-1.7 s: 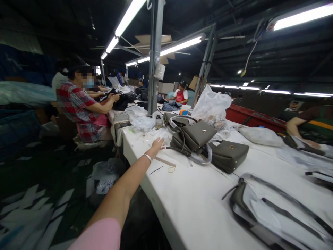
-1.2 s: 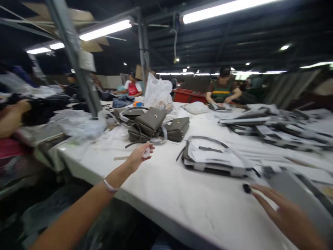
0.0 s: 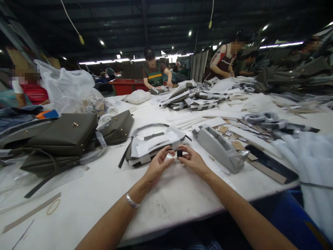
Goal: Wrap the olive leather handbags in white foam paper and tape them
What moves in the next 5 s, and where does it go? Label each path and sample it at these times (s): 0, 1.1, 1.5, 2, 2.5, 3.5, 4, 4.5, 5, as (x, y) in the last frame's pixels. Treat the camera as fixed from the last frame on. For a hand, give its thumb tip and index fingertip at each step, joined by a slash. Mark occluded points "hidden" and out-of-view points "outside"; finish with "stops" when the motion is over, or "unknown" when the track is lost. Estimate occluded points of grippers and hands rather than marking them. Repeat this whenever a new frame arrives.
black tape dispenser core: (180, 153) (177, 157) (179, 154) (177, 154) (180, 155) (175, 157) stops
left hand: (171, 159)/(169, 147) (160, 150)/(170, 151) (162, 151)/(173, 155) (163, 151)/(170, 154) (166, 154)/(168, 149) (171, 158)/(171, 149) stops
right hand: (178, 158)/(178, 148) (178, 159)/(175, 152) (181, 153)/(179, 150) (181, 155)/(179, 149) (181, 154)/(179, 150) (177, 162)/(175, 154) stops

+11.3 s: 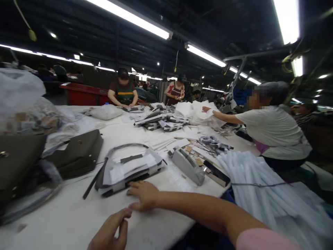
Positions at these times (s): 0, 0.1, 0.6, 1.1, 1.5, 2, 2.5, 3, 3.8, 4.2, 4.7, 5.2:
small clear tape rolls: hidden hidden (153, 195) (151, 162) (150, 145) (148, 146) (150, 147) stops
black tape dispenser core: hidden hidden (149, 197) (148, 164) (150, 148) (148, 149) (149, 149) (150, 150) (151, 149) (151, 150) (151, 153) (151, 150)
left hand: (123, 220)/(130, 213) (123, 225)/(129, 219) (156, 202)/(151, 188) (153, 167)/(149, 158) (150, 147)/(148, 143) (146, 147)/(144, 145) (148, 148)/(146, 147) (148, 147)/(148, 147) (150, 149)/(148, 147) (150, 150)/(149, 149) (149, 152)/(149, 151) (150, 149)/(149, 148)
right hand: (129, 210)/(126, 195) (131, 203)/(129, 193) (149, 167)/(139, 175) (153, 163)/(150, 156) (153, 146)/(150, 142) (151, 149)/(153, 144) (152, 149)/(154, 146) (156, 146)/(153, 145) (153, 150)/(154, 148) (153, 151)/(154, 150) (153, 153)/(153, 151) (153, 150)/(154, 150)

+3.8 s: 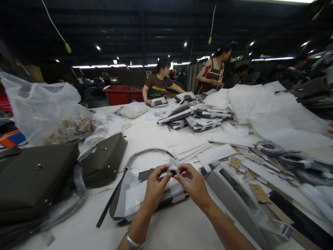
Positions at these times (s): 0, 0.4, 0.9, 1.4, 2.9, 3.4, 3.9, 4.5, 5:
small clear tape rolls: (173, 169) (173, 171) (173, 173) (174, 171) (174, 205) (174, 204) (175, 205) (177, 203) (180, 193)
black tape dispenser core: (173, 172) (173, 173) (173, 177) (174, 173) (174, 205) (175, 205) (175, 205) (177, 203) (178, 197)
left hand: (172, 173)/(170, 167) (172, 174)/(170, 170) (171, 176)/(171, 173) (172, 172)/(170, 169) (168, 203)/(170, 198) (169, 202)/(171, 200) (170, 203)/(172, 201) (170, 200)/(172, 197) (174, 193)/(176, 188)
right hand: (176, 175)/(178, 170) (176, 175)/(178, 172) (176, 177)/(177, 174) (176, 174)/(178, 172) (181, 207)/(177, 192) (182, 204)/(178, 193) (183, 206)/(179, 196) (180, 198)/(179, 191) (189, 198)/(182, 185)

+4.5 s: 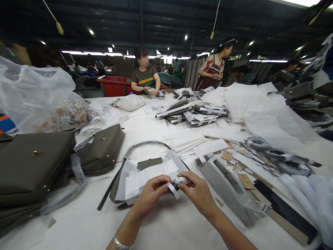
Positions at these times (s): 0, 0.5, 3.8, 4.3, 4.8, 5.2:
small clear tape rolls: (175, 187) (178, 179) hidden hidden (181, 235) (210, 241)
left hand: (169, 184)/(171, 182) (172, 178)/(174, 175) unknown
right hand: (178, 183)/(177, 178) (187, 183)/(180, 172) unknown

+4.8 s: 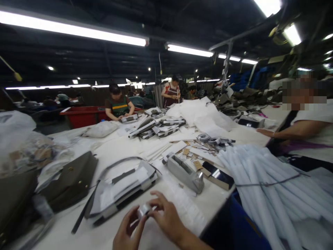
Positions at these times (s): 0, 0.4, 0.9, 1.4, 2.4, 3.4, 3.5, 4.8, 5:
small clear tape rolls: (144, 210) (158, 199) (164, 202) (168, 211) (169, 237) (172, 230) stops
black tape dispenser core: hidden hidden hidden (169, 208) (171, 232) (174, 226) (174, 226) (174, 224) (174, 224)
left hand: (145, 215)/(139, 209) (157, 208)/(153, 198) (160, 206)/(161, 195) (164, 221)/(163, 212) (165, 244)/(165, 234) (164, 235)/(166, 233) (163, 238)/(166, 236) (160, 228)/(163, 231) (157, 223)/(160, 227)
right hand: (148, 213)/(149, 197) (157, 209)/(157, 187) (165, 211)/(164, 191) (168, 222)/(164, 198) outside/(163, 221) (172, 244)/(167, 215) (172, 245)/(168, 216) (172, 243)/(168, 215) (172, 243)/(168, 214)

